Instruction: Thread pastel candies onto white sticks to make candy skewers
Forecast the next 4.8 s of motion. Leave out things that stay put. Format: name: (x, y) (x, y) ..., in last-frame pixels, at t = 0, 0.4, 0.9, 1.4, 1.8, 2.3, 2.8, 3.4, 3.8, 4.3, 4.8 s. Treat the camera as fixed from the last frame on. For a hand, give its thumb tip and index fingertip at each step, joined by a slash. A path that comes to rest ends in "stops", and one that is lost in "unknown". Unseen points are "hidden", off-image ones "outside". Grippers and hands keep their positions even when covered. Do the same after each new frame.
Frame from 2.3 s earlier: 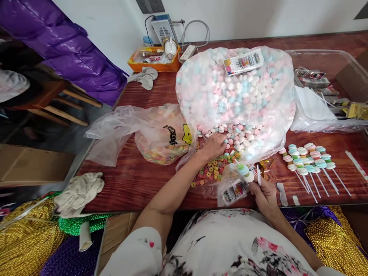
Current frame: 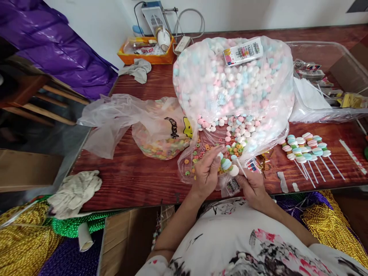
white stick with white and blue candies: (231, 169) (241, 167) (330, 149) (326, 152) stops
white round candy: (220, 156) (232, 158) (326, 134) (319, 139) stops
white stick: (241, 169) (254, 168) (345, 151) (363, 173) (279, 160) (226, 165) (227, 167) (225, 171) (221, 171) (222, 174) (224, 170)
white stick: hidden hidden (343, 144) (311, 154) (282, 163) (239, 169) (239, 171) (234, 176) (232, 179) (231, 181) (238, 179)
white round candy: hidden hidden hidden hidden (220, 143) (210, 155) (212, 154) (213, 157) (212, 160) (210, 169) (222, 170)
left hand: (217, 161)/(223, 150) (226, 161)/(233, 153) (216, 146)/(218, 136) (220, 127)/(225, 125) (222, 143)/(218, 135) (212, 162)/(206, 151) (216, 160)/(208, 152) (212, 164)/(214, 158) (212, 164)/(212, 160) (212, 175)/(209, 167) (222, 177)/(223, 171)
right hand: (237, 175)/(230, 179) (245, 171)/(239, 175) (323, 159)/(321, 164) (352, 164)/(350, 158) (273, 167)/(264, 155) (236, 174)/(227, 167) (237, 177)/(227, 169) (233, 181)/(222, 170) (233, 182)/(222, 173) (237, 183)/(224, 175) (235, 184)/(225, 177)

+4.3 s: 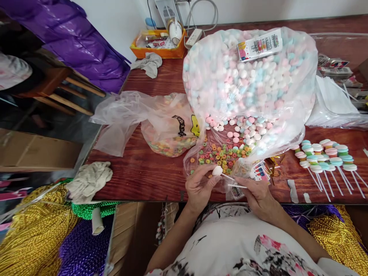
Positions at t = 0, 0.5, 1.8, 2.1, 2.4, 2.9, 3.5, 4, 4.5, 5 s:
white stick: (229, 177) (232, 174) (232, 169) (234, 169) (252, 161) (239, 175) (234, 174) (233, 174) (232, 174) (239, 175)
white stick: (238, 186) (246, 185) hidden hidden (265, 168) hidden hidden hidden hidden (254, 180)
white round candy: (217, 171) (230, 173) (233, 169) (235, 169) (253, 162) (240, 175) (234, 173) (233, 173) (232, 173) (243, 179)
green candy ring: hidden hidden hidden hidden hidden (217, 156) (220, 164) (219, 165) (216, 165) (241, 177)
left hand: (219, 177)/(216, 169) (230, 182)/(231, 175) (216, 162)/(214, 160) (215, 162)/(214, 162) (220, 160)/(222, 161) (218, 157)/(221, 158) (219, 169)/(220, 165) (218, 168)/(214, 153) (215, 166)/(203, 146) (243, 181)/(237, 155)
right hand: (244, 188)/(231, 178) (242, 189)/(233, 181) (242, 180)/(235, 177) (244, 178)/(237, 177) (257, 173)/(255, 177) (248, 183)/(242, 183) (242, 182)/(235, 183) (240, 182)/(234, 185) (240, 182)/(236, 186) (245, 184)/(239, 186)

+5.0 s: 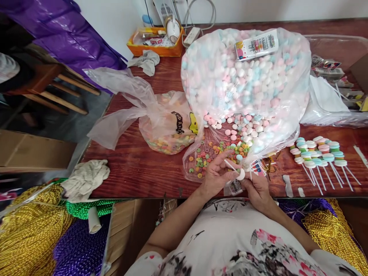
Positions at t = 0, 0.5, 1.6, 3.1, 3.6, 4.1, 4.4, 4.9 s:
white stick: (236, 170) (266, 160) (246, 164) (239, 175) (238, 172) (242, 172) (262, 158) (240, 168)
white stick: (251, 175) (284, 167) (260, 171) (250, 178) (245, 172) (252, 172) (278, 156) (249, 168)
white round candy: (240, 174) (269, 164) (251, 168) (238, 175) (238, 172) (242, 171) (262, 157) (241, 169)
green candy ring: (238, 172) (267, 161) (247, 164) (235, 170) (234, 168) (236, 167) stops
pink round candy: hidden hidden (226, 143) (229, 159) (229, 157) (236, 163) (260, 154) (233, 162)
left hand: (240, 175)/(235, 151) (228, 130)/(228, 133) (225, 144)/(227, 135) (225, 167)/(231, 157) (225, 165)/(232, 155) (238, 175)/(245, 165) (218, 152)/(224, 146) (217, 151)/(214, 150)
right hand: (242, 179)/(237, 181) (269, 172)/(266, 170) (256, 174)/(250, 177) (243, 182)/(240, 190) (241, 180)/(241, 188) (244, 176)/(239, 179) (261, 164)/(258, 166) (245, 174)/(241, 179)

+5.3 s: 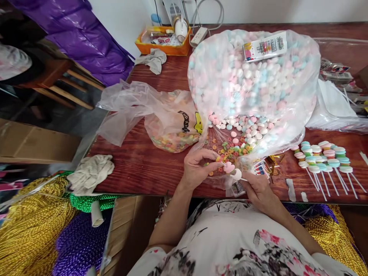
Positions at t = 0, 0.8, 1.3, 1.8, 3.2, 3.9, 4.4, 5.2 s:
white stick: (235, 173) (249, 169) (253, 164) (253, 168) (259, 165) (249, 169) (247, 169) (243, 167)
white stick: (244, 180) (264, 171) (264, 166) (261, 170) (272, 172) (258, 177) (255, 176) (255, 167)
white round candy: (236, 174) (249, 169) (254, 165) (253, 168) (260, 166) (250, 170) (247, 171) (243, 168)
green candy ring: (233, 171) (245, 165) (252, 161) hidden hidden (247, 167) (244, 167) (240, 164)
pink round candy: (229, 167) (245, 161) (249, 156) (252, 161) (255, 158) (243, 161) (241, 162) (237, 159)
orange candy ring: (222, 163) (243, 159) (249, 152) hidden (250, 154) (237, 157) (235, 157) (233, 156)
pink round candy: hidden hidden hidden hidden (233, 136) (234, 149) stops
left hand: (223, 165)/(218, 162) (244, 171)/(249, 167) (243, 155)/(245, 147) (253, 164)/(256, 160) (234, 135)/(234, 139) (237, 157)/(233, 146) (232, 156)/(229, 146) (228, 158)/(235, 152)
right hand: (243, 180)/(239, 185) (253, 175)/(249, 179) (258, 170)/(253, 177) (256, 173)/(251, 180) (262, 173)/(257, 174) (255, 178)/(247, 177) (251, 179)/(245, 182) (247, 175)/(243, 184)

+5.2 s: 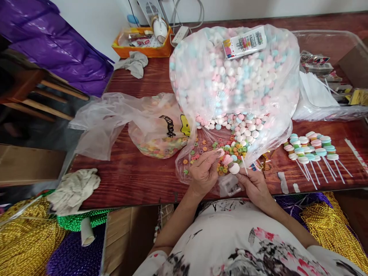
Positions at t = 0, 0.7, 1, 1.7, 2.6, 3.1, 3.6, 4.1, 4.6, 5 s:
white stick: (233, 167) (298, 162) (294, 157) stops
white stick: (245, 166) (315, 170) (308, 168) (293, 165) (299, 160) (299, 160) (297, 160) (298, 159) (298, 159) (234, 168)
white round candy: (234, 168) (297, 163) (293, 157) stops
pink round candy: (227, 159) (298, 153) (290, 149) stops
pink round candy: (220, 153) (298, 142) (288, 142) hidden hidden hidden hidden hidden hidden hidden
left hand: (217, 160)/(223, 153) (226, 164)/(221, 146) (208, 158)/(211, 154) (210, 145)/(213, 147) (212, 131)/(212, 136) (203, 129)/(202, 134) (200, 129)/(201, 130) (198, 127)/(199, 127) (202, 126)/(200, 129) (209, 151)/(204, 147)
right hand: (238, 175)/(235, 184) (293, 170)/(286, 169) (295, 163)/(295, 164) (290, 169)/(281, 163) (290, 170)/(287, 166) (290, 170)/(286, 165) (289, 169)/(287, 165) (289, 169)/(287, 165) (289, 169)/(287, 165) (250, 184)/(240, 170)

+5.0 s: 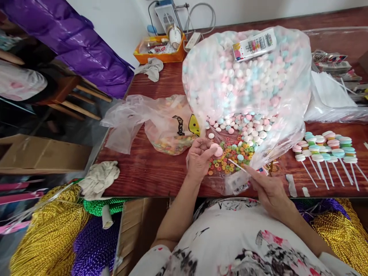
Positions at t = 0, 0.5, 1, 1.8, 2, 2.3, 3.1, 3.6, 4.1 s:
white stick: (239, 166) (233, 165) (233, 169) (231, 166) (234, 168) (230, 172) (233, 172) (241, 166) (260, 161)
pink round candy: (217, 150) (220, 154) (223, 156) (233, 168) (237, 170) (232, 173) (232, 172) (248, 170) (265, 167)
yellow candy ring: hidden hidden hidden hidden hidden (217, 161) (225, 166) (246, 168) (262, 164)
left hand: (216, 149)/(211, 145) (223, 159)/(220, 149) (225, 162)/(223, 154) (219, 161)/(219, 163) (220, 167)/(224, 168) (217, 164)/(214, 156) (224, 166)/(220, 148) (248, 172)/(248, 169) (232, 131)/(231, 135)
right hand: (255, 183)/(245, 168) (246, 179)/(236, 165) (238, 180)/(229, 168) (239, 176)/(238, 183) (244, 178)/(239, 180) (240, 182)/(235, 186) (240, 181)/(230, 178) (250, 176)/(242, 178) (265, 173)/(261, 178)

